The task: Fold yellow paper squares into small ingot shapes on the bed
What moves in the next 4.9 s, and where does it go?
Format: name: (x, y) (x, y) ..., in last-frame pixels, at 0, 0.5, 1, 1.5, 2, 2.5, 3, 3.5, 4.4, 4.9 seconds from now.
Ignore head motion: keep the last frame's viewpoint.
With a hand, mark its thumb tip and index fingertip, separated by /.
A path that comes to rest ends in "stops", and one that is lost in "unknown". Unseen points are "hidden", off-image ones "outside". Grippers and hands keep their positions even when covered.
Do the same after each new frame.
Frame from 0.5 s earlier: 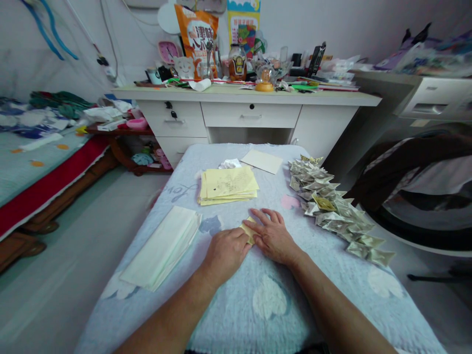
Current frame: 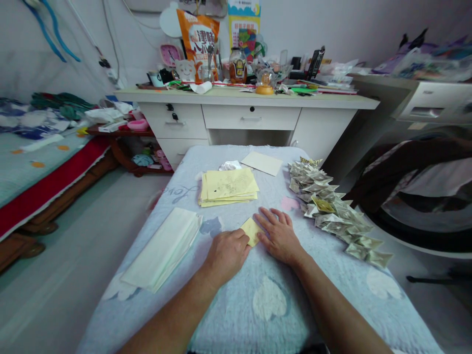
left hand: (249, 247)/(246, 248) (248, 247)/(246, 247) (248, 246)/(246, 248) (250, 244)/(250, 248) (248, 247)/(253, 245) (247, 239)/(251, 242) (241, 237)/(242, 239) stops
right hand: (259, 235)/(254, 215) (265, 236)/(255, 227) (271, 238)/(260, 234) (258, 246)/(256, 238) (256, 250)/(255, 243) (257, 244)/(256, 240) (258, 233)/(258, 234) (259, 230)/(260, 233) (258, 227)/(260, 229) (257, 229)/(261, 233)

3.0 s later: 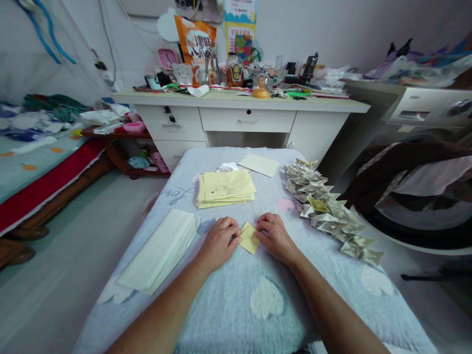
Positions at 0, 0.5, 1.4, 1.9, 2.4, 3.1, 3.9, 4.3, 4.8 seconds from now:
small folded yellow paper: (249, 237) (250, 237) (249, 237) (249, 239) (249, 239) (249, 239) (249, 239) (248, 239) (245, 225)
left hand: (239, 238)/(240, 239) (238, 235)/(238, 239) (238, 235)/(237, 237) (238, 235)/(236, 239) (238, 235)/(235, 239) (238, 236)/(250, 231) (232, 238)/(248, 233) (233, 240)/(245, 221) (242, 230)/(239, 226)
right hand: (256, 233)/(256, 234) (256, 230)/(257, 233) (255, 227)/(257, 229) (255, 229)/(259, 233) (255, 229)/(258, 234) (248, 231)/(258, 227) (268, 233)/(266, 219) (253, 238)/(256, 230) (251, 232)/(256, 216)

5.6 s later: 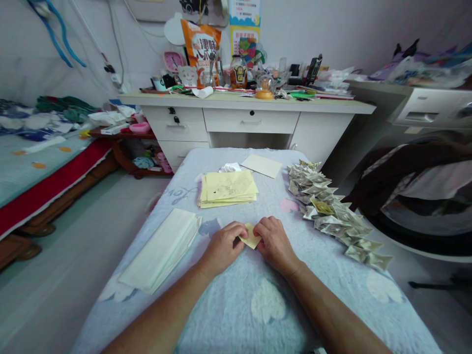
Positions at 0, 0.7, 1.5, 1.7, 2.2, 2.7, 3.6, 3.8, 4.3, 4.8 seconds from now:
left hand: (241, 241)/(247, 241) (242, 236)/(240, 239) (239, 233)/(237, 235) (238, 231)/(237, 235) (236, 232)/(235, 235) (242, 234)/(250, 231) (247, 237)/(245, 230) (246, 238)/(242, 229) (244, 236)/(242, 234) (244, 234)/(241, 236)
right hand: (261, 239)/(254, 237) (259, 235)/(259, 236) (258, 231)/(260, 235) (258, 230)/(260, 234) (257, 231)/(261, 235) (257, 230)/(261, 234) (254, 231)/(261, 228) (255, 234)/(260, 230) (256, 234)/(257, 235) (256, 232)/(259, 235)

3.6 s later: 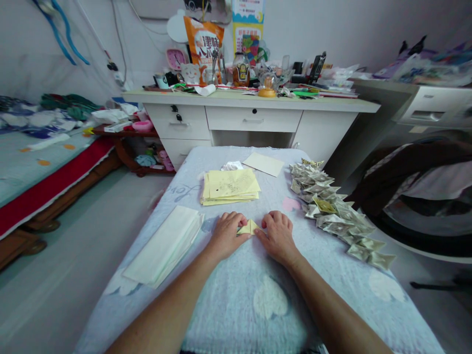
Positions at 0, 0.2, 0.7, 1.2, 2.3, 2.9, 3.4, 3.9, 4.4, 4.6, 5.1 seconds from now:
left hand: (249, 235)/(247, 228) (248, 235)/(244, 227) (246, 234)/(245, 231) (246, 232)/(243, 234) (245, 232)/(239, 234) (242, 232)/(236, 234) (242, 230)/(246, 225) (249, 236)/(257, 230) (249, 236)/(255, 225) (249, 233)/(254, 224) (248, 225)/(250, 216)
right hand: (256, 229)/(263, 226) (257, 232)/(262, 228) (258, 232)/(259, 233) (258, 230)/(261, 233) (250, 232)/(261, 229) (263, 232)/(268, 230) (264, 231)/(268, 230) (268, 232)/(269, 231) (257, 234)/(255, 227) (257, 230)/(256, 225) (256, 232)/(257, 212)

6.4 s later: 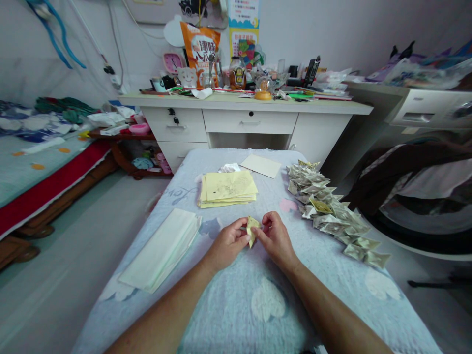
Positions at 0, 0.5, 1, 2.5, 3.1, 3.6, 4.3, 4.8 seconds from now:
small folded yellow paper: (252, 230) (253, 233) (251, 233) (248, 231) (250, 234) (253, 238) (251, 238) (247, 239)
left hand: (254, 236)/(257, 221) (251, 240)/(256, 221) (250, 237)/(252, 220) (252, 232)/(251, 237) (255, 239)/(252, 245) (255, 246)/(253, 246) (249, 234)/(248, 231) (245, 234)/(250, 230)
right hand: (255, 229)/(262, 225) (250, 234)/(254, 232) (253, 232)/(254, 226) (253, 229)/(253, 234) (254, 229)/(255, 234) (255, 227)/(255, 235) (253, 230)/(253, 228) (254, 240)/(249, 234)

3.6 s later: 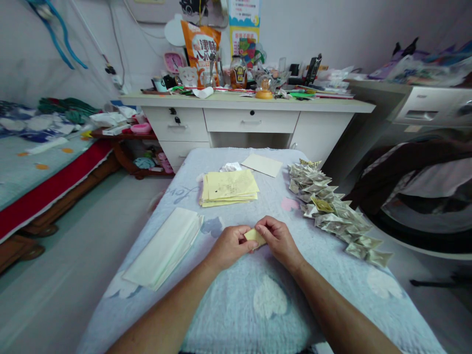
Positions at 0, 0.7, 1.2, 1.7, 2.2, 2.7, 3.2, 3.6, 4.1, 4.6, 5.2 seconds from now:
left hand: (257, 244)/(255, 244) (251, 233)/(249, 230) (247, 233)/(251, 229) (241, 244)/(248, 238) (241, 236)/(244, 239) (242, 233)/(242, 236) (242, 233)/(239, 236) (240, 233)/(239, 233) (243, 232)/(252, 231) (242, 233)/(251, 231) (247, 233)/(251, 232)
right hand: (256, 226)/(257, 234) (254, 229)/(254, 227) (256, 239)/(250, 233) (252, 241)/(248, 236) (255, 233)/(253, 237) (255, 232)/(256, 236) (255, 232)/(257, 235) (255, 232)/(258, 234) (254, 233)/(257, 232) (254, 232)/(255, 220) (252, 235)/(256, 230)

